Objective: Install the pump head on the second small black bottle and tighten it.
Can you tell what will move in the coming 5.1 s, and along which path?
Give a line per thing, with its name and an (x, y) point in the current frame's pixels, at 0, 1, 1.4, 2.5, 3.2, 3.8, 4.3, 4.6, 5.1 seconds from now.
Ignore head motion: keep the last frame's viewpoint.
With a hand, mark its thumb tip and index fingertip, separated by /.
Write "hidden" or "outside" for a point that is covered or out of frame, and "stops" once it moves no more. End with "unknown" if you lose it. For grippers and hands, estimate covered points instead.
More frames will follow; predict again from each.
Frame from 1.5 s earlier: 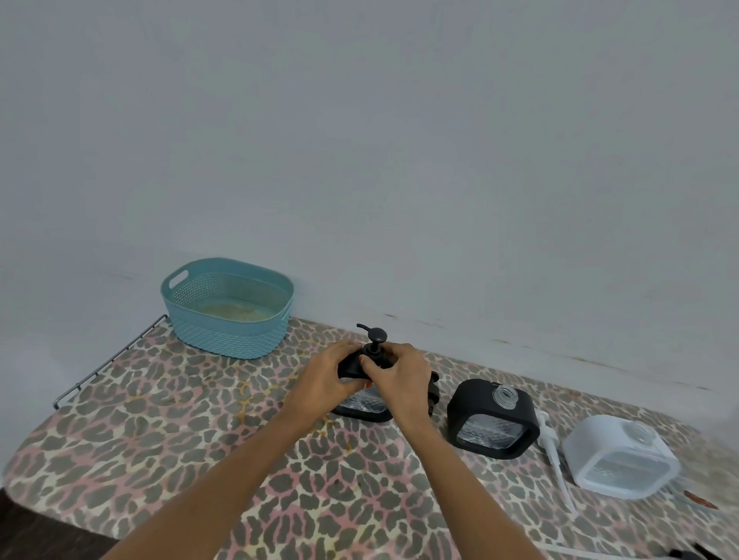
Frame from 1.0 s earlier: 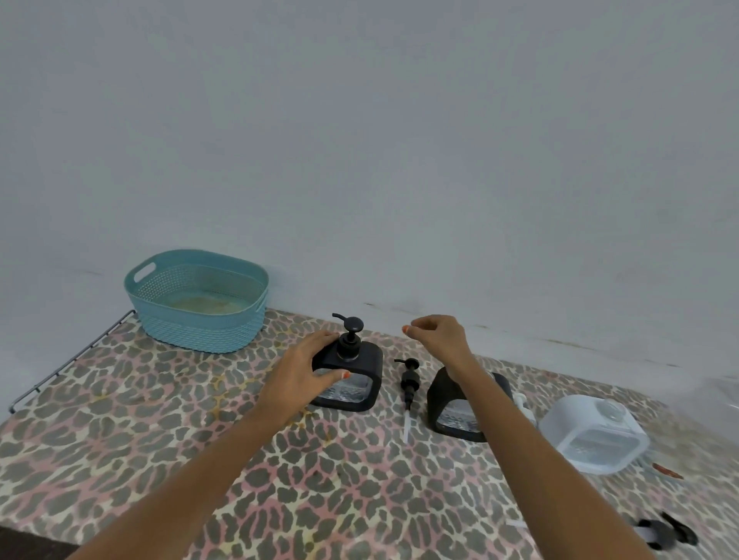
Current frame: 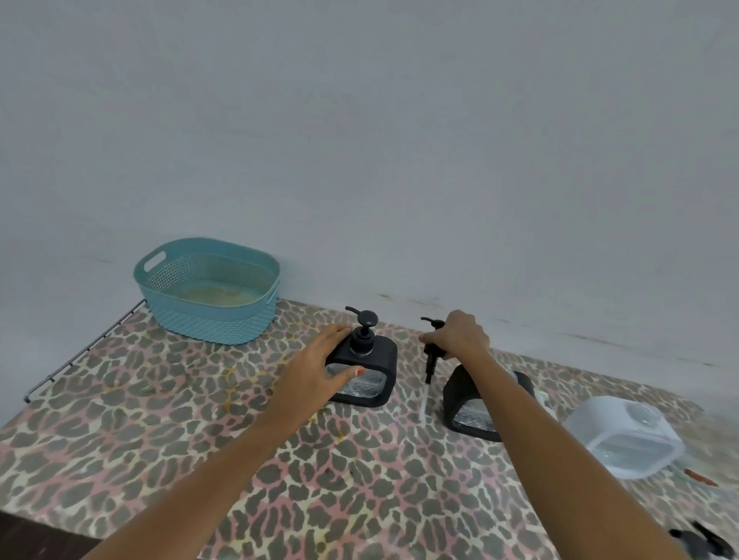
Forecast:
small black bottle: (480, 405) (480, 405) (498, 405) (495, 409) (496, 410) stops
black pump head: (434, 344) (586, 315) (550, 347) (520, 368) stops
left hand: (360, 364)/(351, 322) (499, 391)/(486, 341) (508, 398)/(496, 359) stops
right hand: (422, 337)/(441, 341) (555, 306)/(554, 307) (526, 344)/(528, 344) (513, 383)/(512, 357) (496, 377)/(509, 357) (505, 384)/(505, 361) (507, 386)/(504, 366) (496, 378)/(506, 359) (501, 375)/(508, 364)

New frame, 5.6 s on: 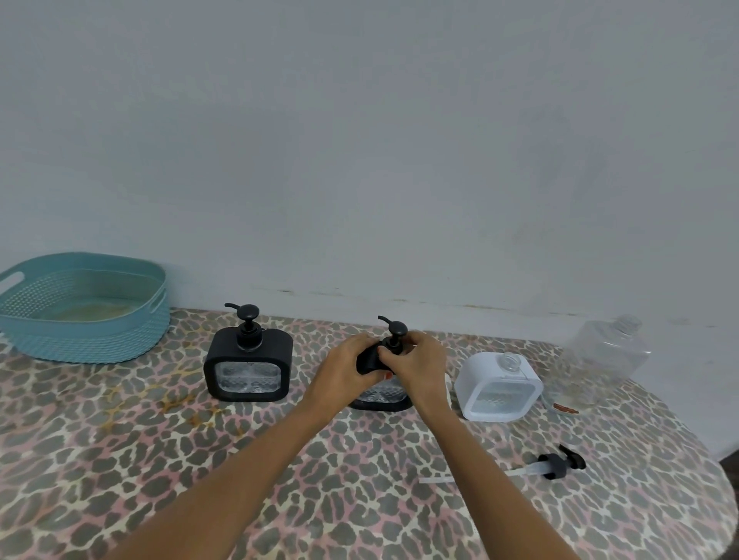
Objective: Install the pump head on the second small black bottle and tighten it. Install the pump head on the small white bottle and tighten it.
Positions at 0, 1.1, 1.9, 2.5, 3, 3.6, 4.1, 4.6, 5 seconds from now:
white pump head: hidden (443, 382) (445, 395) (463, 313) (565, 291) (553, 319) (515, 345) stops
left hand: (389, 368)/(385, 337) (389, 369)/(382, 336) (389, 368)/(382, 336) (399, 363)/(380, 312) (493, 363)/(486, 313) (503, 381)/(492, 347) stops
right hand: (384, 348)/(391, 354) (415, 346)/(429, 336) (437, 372)/(443, 368) (452, 317)/(472, 317) (548, 289)/(564, 293) (537, 317)/(549, 318) (504, 352)/(514, 343) (501, 356)/(516, 334) (496, 356)/(514, 336)

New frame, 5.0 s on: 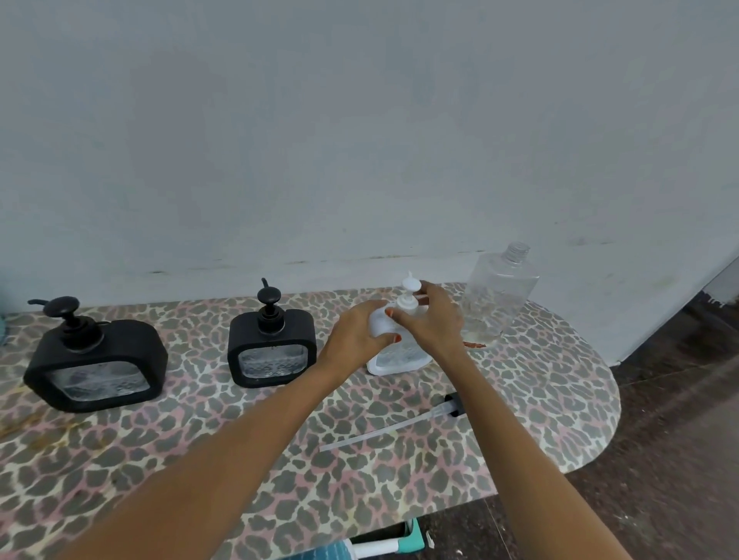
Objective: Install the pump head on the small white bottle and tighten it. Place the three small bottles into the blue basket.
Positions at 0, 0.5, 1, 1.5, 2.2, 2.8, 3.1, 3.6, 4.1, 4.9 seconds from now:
left hand: (400, 331)/(389, 302) (399, 332)/(387, 299) (400, 332)/(388, 302) (399, 333)/(387, 300) (400, 333)/(386, 299) (399, 331)/(387, 305) (401, 330)/(390, 305) (343, 276)/(333, 235) (63, 296)/(45, 250) (62, 373)/(57, 325)
right hand: (391, 306)/(411, 282) (389, 306)/(406, 287) (395, 311)/(400, 296) (399, 316)/(401, 290) (401, 312)/(404, 297) (397, 309)/(405, 303) (397, 308)/(410, 294) (376, 266)/(390, 247) (119, 302)/(135, 278) (116, 363)/(117, 317)

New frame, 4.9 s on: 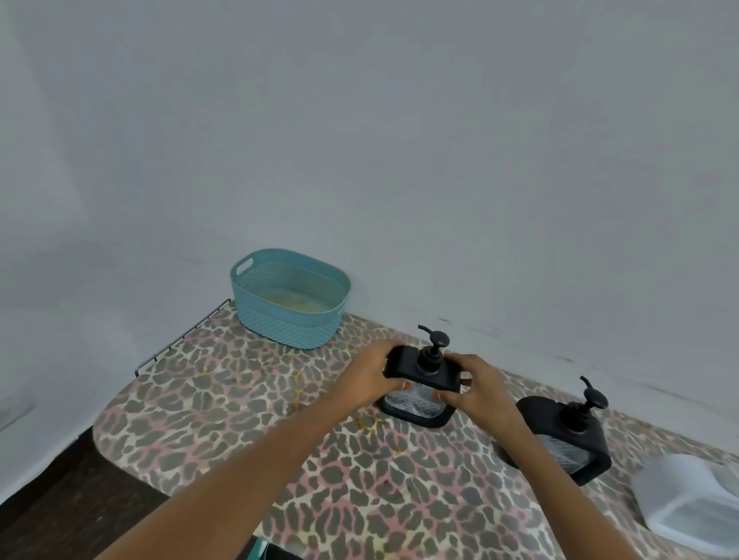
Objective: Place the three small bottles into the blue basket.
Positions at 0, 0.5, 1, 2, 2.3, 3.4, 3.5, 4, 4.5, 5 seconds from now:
small black pump bottle: (420, 387) (387, 304) (299, 262) (270, 286) (271, 283) (262, 276) stops
small black bottle: (559, 441) (559, 441) (559, 441) (559, 441) (559, 441) (559, 441) (559, 441) (552, 443) (518, 395) (411, 301)
black pump head: (584, 408) (584, 408) (584, 408) (584, 408) (584, 408) (584, 408) (584, 408) (579, 407) (543, 352) (426, 252)
left hand: (406, 383)/(406, 344) (374, 298)/(365, 264) (290, 260)/(271, 235) (273, 284)/(244, 272) (269, 278)/(237, 264) (548, 404)/(527, 375) (557, 418)/(535, 387) (553, 436)/(534, 393) (518, 386)/(503, 355) (410, 289)/(394, 266)
right hand: (436, 392)/(441, 355) (408, 303)/(405, 264) (323, 253)/(306, 225) (285, 287)/(271, 249) (301, 270)/(299, 242) (615, 392)/(606, 383) (622, 409)/(614, 398) (583, 456)/(592, 418) (560, 406)/(563, 368) (446, 292)/(448, 273)

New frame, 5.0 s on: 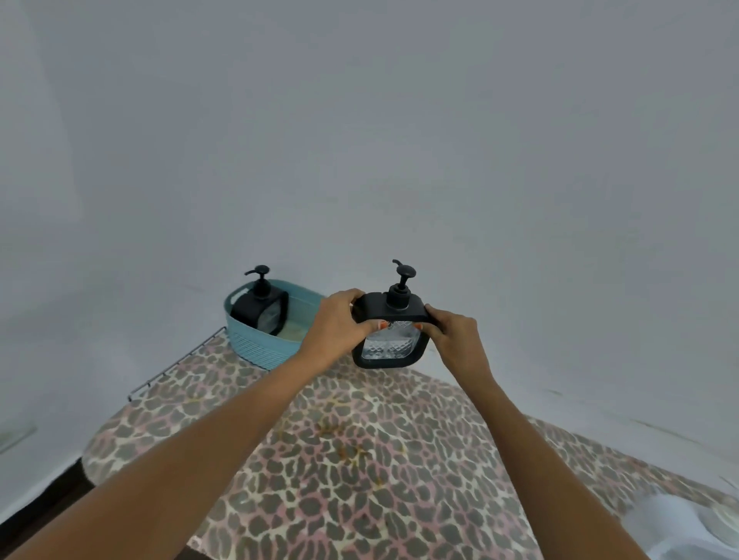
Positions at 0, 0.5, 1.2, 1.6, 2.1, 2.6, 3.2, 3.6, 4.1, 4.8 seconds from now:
small black bottle: (390, 330) (309, 293) (293, 317) (293, 317) (293, 320) (280, 313) stops
black pump head: (402, 284) (314, 252) (291, 285) (288, 287) stops
white pump head: (723, 522) (723, 522) (723, 522) (723, 522) (723, 522) (723, 522) (723, 522) (723, 522) (720, 506) (627, 416)
small white bottle: (681, 533) (681, 533) (681, 533) (681, 533) (681, 533) (681, 533) (681, 533) (681, 533) (673, 542) (593, 459)
left hand: (386, 320)/(372, 298) (300, 289)/(285, 273) (288, 324)/(265, 306) (283, 321)/(260, 302) (282, 321)/(264, 302) (336, 330)/(321, 306) (542, 438)/(526, 398) (668, 523)/(637, 466) (687, 540)/(668, 489) (594, 450)/(579, 419)
right hand: (423, 322)/(426, 304) (339, 279)/(330, 278) (317, 304)/(311, 302) (312, 305)/(308, 301) (306, 313)/(303, 299) (375, 340)/(384, 322) (619, 459)/(622, 442) outside outside (649, 473)/(646, 491)

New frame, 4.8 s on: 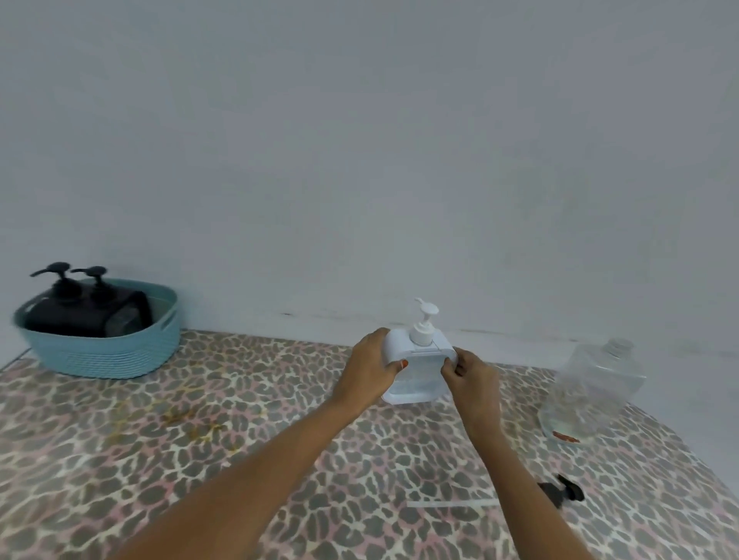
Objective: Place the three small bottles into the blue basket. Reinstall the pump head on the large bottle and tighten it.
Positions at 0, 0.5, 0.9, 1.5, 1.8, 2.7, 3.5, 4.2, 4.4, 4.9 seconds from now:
white pump head: (425, 322) (267, 260) (169, 241) (137, 248) (130, 279) (134, 290) (125, 289) (125, 289) hidden hidden
small white bottle: (417, 366) (272, 309) (177, 290) (141, 288) (138, 308) (143, 314) (123, 317) (123, 317) hidden hidden
left hand: (406, 356)/(396, 336) (249, 298)/(234, 277) (154, 284)/(132, 267) (128, 286)/(95, 269) (129, 310)/(103, 298) (127, 312)/(115, 314) (172, 315)/(150, 287) (403, 360)/(395, 332) (467, 378)/(458, 347) (577, 413)/(555, 363)
right hand: (450, 363)/(448, 377) (299, 291)/(298, 285) (209, 265)/(205, 263) (174, 267)/(167, 261) (168, 289)/(158, 284) (178, 296)/(168, 302) (199, 319)/(213, 293) (457, 371)/(464, 359) (539, 390)/(539, 383) (602, 400)/(637, 393)

